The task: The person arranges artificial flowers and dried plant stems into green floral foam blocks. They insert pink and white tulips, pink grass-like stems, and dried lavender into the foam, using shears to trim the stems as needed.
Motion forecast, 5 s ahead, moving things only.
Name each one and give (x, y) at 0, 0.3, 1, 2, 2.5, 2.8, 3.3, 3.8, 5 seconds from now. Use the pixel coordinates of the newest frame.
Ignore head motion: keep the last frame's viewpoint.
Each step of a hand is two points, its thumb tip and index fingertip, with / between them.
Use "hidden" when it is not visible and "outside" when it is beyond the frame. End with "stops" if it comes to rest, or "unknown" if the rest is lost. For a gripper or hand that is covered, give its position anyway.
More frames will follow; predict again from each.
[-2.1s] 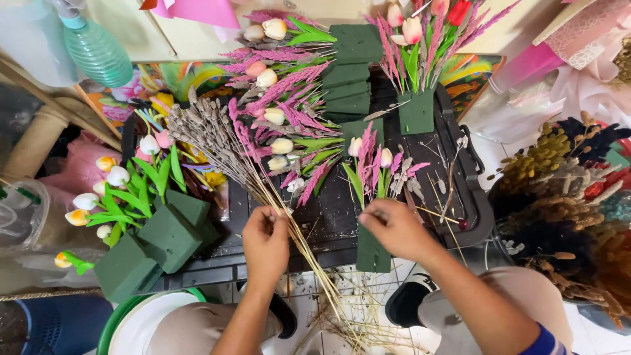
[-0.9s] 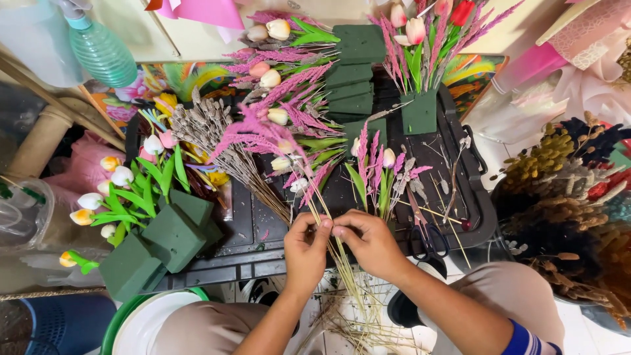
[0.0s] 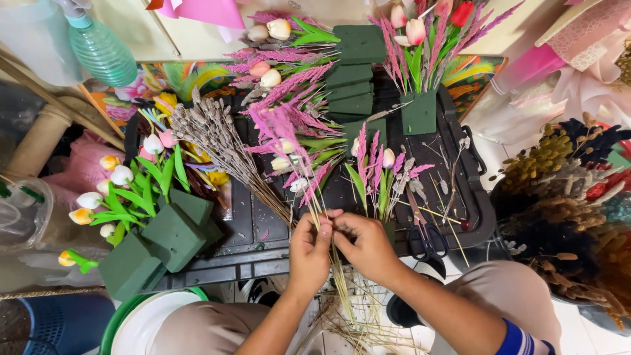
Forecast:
bunch of long pink grass stems: (310, 193) (320, 187) (276, 205) (212, 178) stops
single pink grass stem: hidden hidden (473, 151) (435, 167) (350, 186) (336, 185) (321, 183) (265, 159) (402, 190)
left hand: (328, 223)/(332, 227) (332, 224)/(334, 230) (295, 222)/(303, 221) (254, 183)/(209, 169) (351, 203)/(358, 192) (339, 200)/(345, 193) (326, 191)/(333, 189) (273, 170)/(280, 170) (375, 230)/(379, 226)
right hand: (331, 232)/(328, 230) (337, 222)/(335, 212) (456, 157)/(451, 161) (431, 187)/(419, 185) (361, 234)/(358, 236) (355, 240)/(353, 246) (346, 254)/(356, 264) (350, 298)/(364, 303) (392, 204)/(389, 208)

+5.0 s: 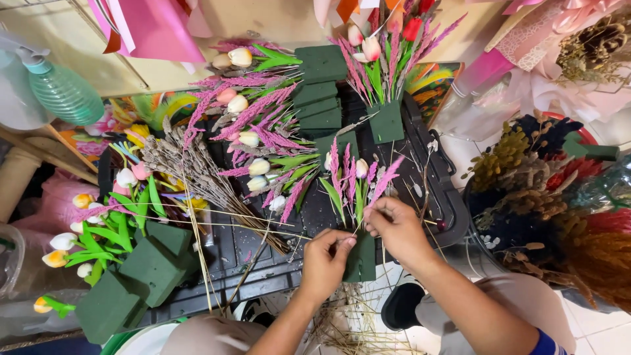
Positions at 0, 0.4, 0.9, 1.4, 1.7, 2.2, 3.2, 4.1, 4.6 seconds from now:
single pink grass stem: (374, 199) (375, 201) (406, 181) (402, 176) (402, 174) (390, 186) (393, 184) (368, 198) (388, 181)
left hand: (352, 240)/(356, 236) (352, 240)/(355, 236) (341, 236)/(346, 235) (336, 238)/(341, 234) (356, 248)/(360, 247) (350, 244)/(355, 244) (347, 243)/(353, 244) (359, 248)/(361, 246) (346, 244)/(332, 234)
right hand: (366, 214)/(363, 218) (368, 212)/(366, 215) (399, 188)/(401, 191) (393, 189)/(392, 195) (396, 185)/(395, 191) (384, 199)/(381, 194) (384, 198)/(379, 197) (361, 215)/(357, 213) (382, 198)/(379, 196)

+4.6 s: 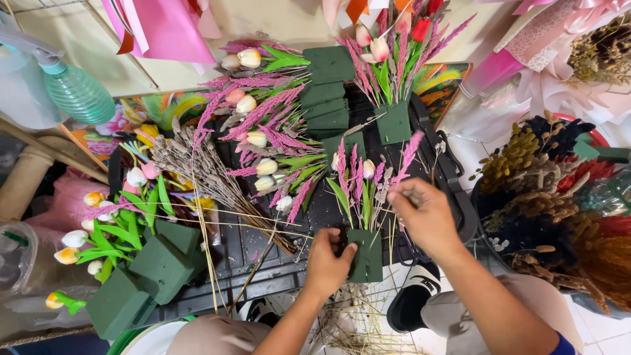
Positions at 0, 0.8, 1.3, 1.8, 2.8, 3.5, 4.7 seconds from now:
green foam block with white tulips and pink stems: (364, 254) (349, 233) (337, 220) (338, 225) (350, 241) (349, 247) (349, 247)
bunch of long pink grass stems: (198, 207) (198, 207) (198, 207) (198, 207) (198, 207) (213, 208) (194, 213)
single pink grass stem: (396, 181) (444, 160) (391, 185) (437, 154) (399, 173) (385, 178) (385, 178)
left hand: (353, 244)/(339, 234) (340, 234)/(342, 224) (324, 229)/(324, 217) (326, 232)/(325, 219) (346, 243)/(343, 236) (234, 215)/(225, 209) (250, 212)/(235, 214)
right hand: (390, 199)/(387, 196) (433, 172)/(434, 170) (385, 203)/(379, 206) (424, 164)/(424, 161) (404, 189)/(407, 176) (390, 213)/(389, 198) (376, 224)/(370, 208)

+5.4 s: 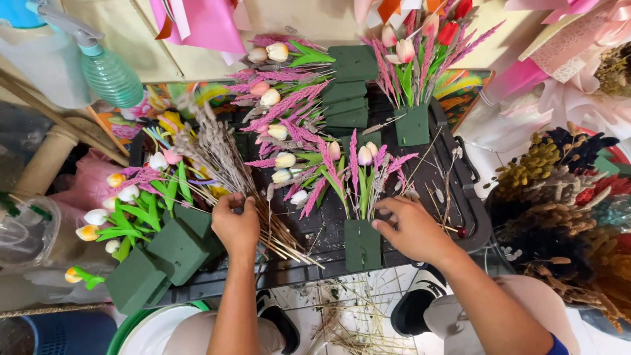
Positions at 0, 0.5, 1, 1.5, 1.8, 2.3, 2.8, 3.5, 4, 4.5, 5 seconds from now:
few dried lavender stems: (223, 163) (198, 152) (188, 163) (207, 154) (209, 160) (186, 150) (337, 179) (360, 187) (345, 184) (356, 183) (357, 183)
left hand: (245, 200)/(239, 198) (235, 196)/(227, 193) (231, 201)/(224, 198) (230, 203)/(227, 197) (205, 209)/(205, 198) (208, 207)/(209, 198) (335, 240)/(336, 234) (365, 234)/(364, 231) (360, 233)/(359, 232) (355, 232)/(354, 229) (351, 231)/(350, 228)
right hand: (379, 223)/(374, 207) (366, 228)/(360, 211) (341, 248)/(332, 238) (259, 233)/(251, 218) (239, 238)/(239, 218) (251, 237)/(242, 226) (353, 224)/(349, 217) (364, 227)/(361, 227) (364, 225)/(363, 226) (365, 222)/(366, 228) (360, 226)/(361, 230)

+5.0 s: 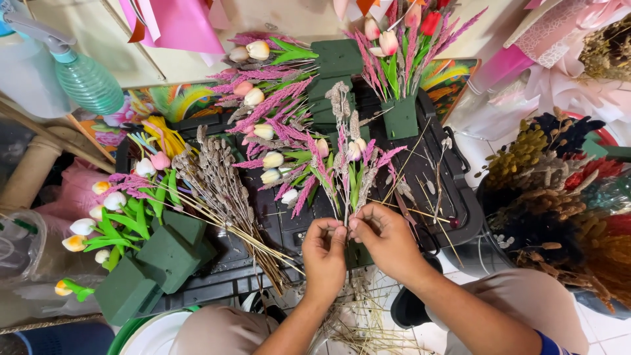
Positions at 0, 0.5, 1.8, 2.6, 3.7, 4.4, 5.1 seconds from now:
few dried lavender stems: (346, 179) (323, 181) (338, 180) (334, 178) (221, 157) hidden hidden
short dried lavender sprig: hidden hidden hidden hidden (341, 217) (338, 215) (316, 209)
left hand: (342, 228)/(340, 226) (337, 224)/(335, 222) (343, 227)/(343, 224) (339, 227)/(338, 223) (252, 211)/(253, 210) (340, 233)/(343, 232) (323, 223)/(327, 218)
right hand: (351, 223)/(352, 226) (355, 227)/(348, 225) (352, 224)/(350, 223) (345, 231)/(346, 230) (335, 249)/(335, 252) (343, 243)/(341, 239) (374, 237)/(375, 230)

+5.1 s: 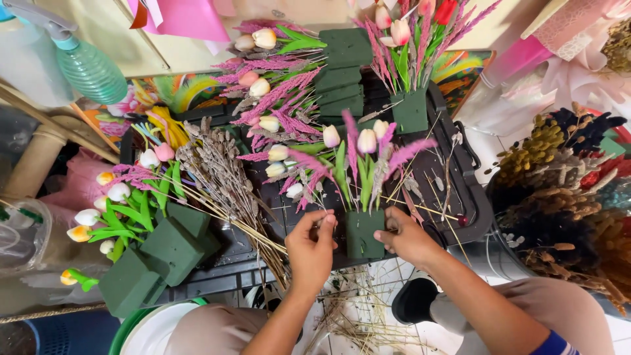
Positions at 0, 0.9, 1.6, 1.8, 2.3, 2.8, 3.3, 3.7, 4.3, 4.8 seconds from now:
green foam block with white tulips and pink stems: (365, 234) (364, 240) (360, 250) (360, 250) (363, 240) stops
right hand: (380, 233)/(381, 226) (385, 243)/(380, 226) (379, 248)/(382, 259) (379, 249)/(381, 260) (380, 242)/(376, 216) (378, 237)/(372, 212) (379, 240)/(374, 221) (378, 240)/(374, 226) stops

